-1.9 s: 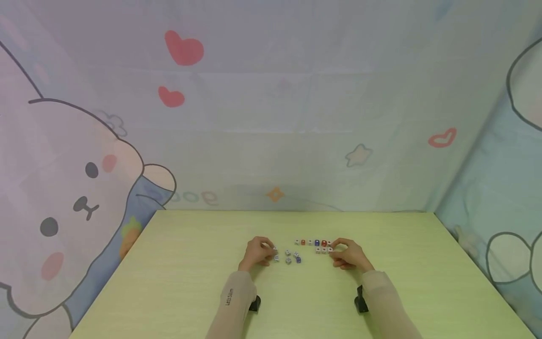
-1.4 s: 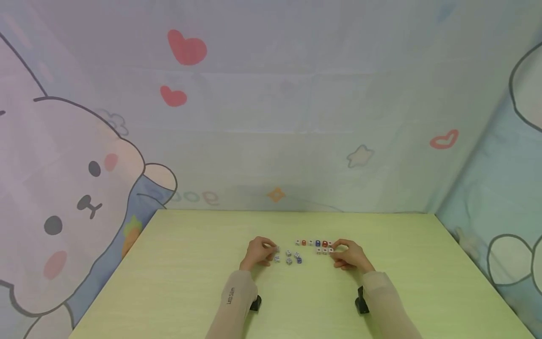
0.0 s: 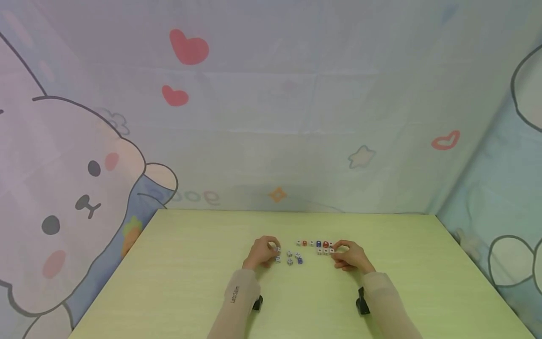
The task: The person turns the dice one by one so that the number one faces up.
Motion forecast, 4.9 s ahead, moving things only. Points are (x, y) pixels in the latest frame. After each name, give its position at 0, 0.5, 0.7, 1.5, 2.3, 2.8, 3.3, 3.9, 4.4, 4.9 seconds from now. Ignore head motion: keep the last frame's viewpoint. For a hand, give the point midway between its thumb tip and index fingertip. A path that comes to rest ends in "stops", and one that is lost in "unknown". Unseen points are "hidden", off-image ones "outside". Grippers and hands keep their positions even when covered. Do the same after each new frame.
white die: (279, 249) (276, 250) (277, 250) (277, 248) (278, 249) (277, 250) (278, 245) (312, 248) stops
left hand: (279, 246) (276, 247) (277, 247) (277, 243) (278, 245) (277, 246) (279, 242) (308, 244) (308, 243) (286, 239)

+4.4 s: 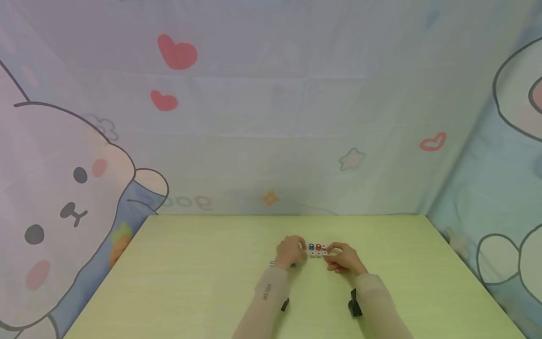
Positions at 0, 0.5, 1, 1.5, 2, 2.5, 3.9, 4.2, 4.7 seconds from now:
white die: (272, 264) (272, 264) (272, 264) (271, 263) (271, 261) (269, 261) (289, 248) (298, 247) (298, 253)
left hand: (301, 246) (278, 242) (270, 257) (269, 259) (268, 256) (268, 258) (287, 244) (296, 243) (295, 248)

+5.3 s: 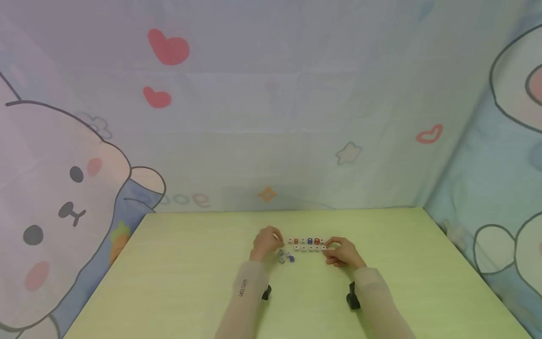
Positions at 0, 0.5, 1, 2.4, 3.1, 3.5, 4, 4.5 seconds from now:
left hand: (281, 240) (277, 249) (275, 248) stops

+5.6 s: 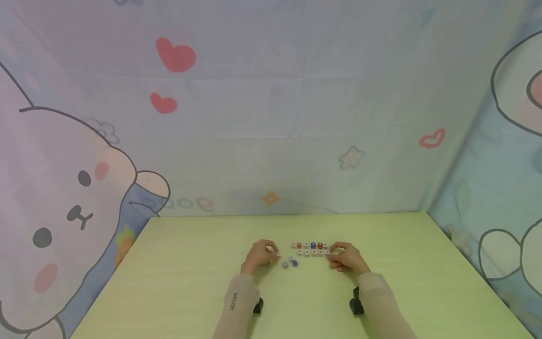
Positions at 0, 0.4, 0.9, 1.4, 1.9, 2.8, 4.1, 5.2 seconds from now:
white die: (279, 253) (278, 254) (277, 253) (276, 254) (289, 250) stops
left hand: (276, 250) (278, 251) (277, 249) (277, 251) (289, 246) (285, 249) (284, 252) (283, 255)

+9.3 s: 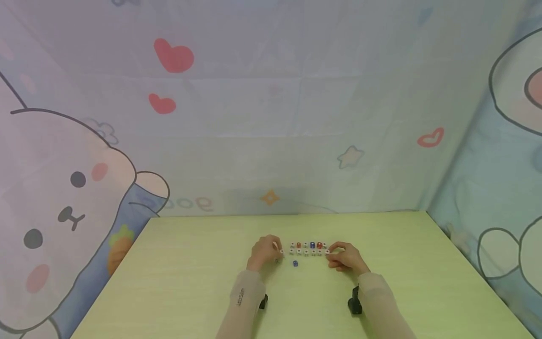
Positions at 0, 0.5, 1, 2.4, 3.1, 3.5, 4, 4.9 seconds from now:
white die: hidden (279, 262) (279, 262) (279, 260) (277, 258) (277, 258) (284, 250) hidden
left hand: (280, 248) (281, 239) (280, 238) (275, 257) (276, 253) (276, 254) (282, 246) (293, 260)

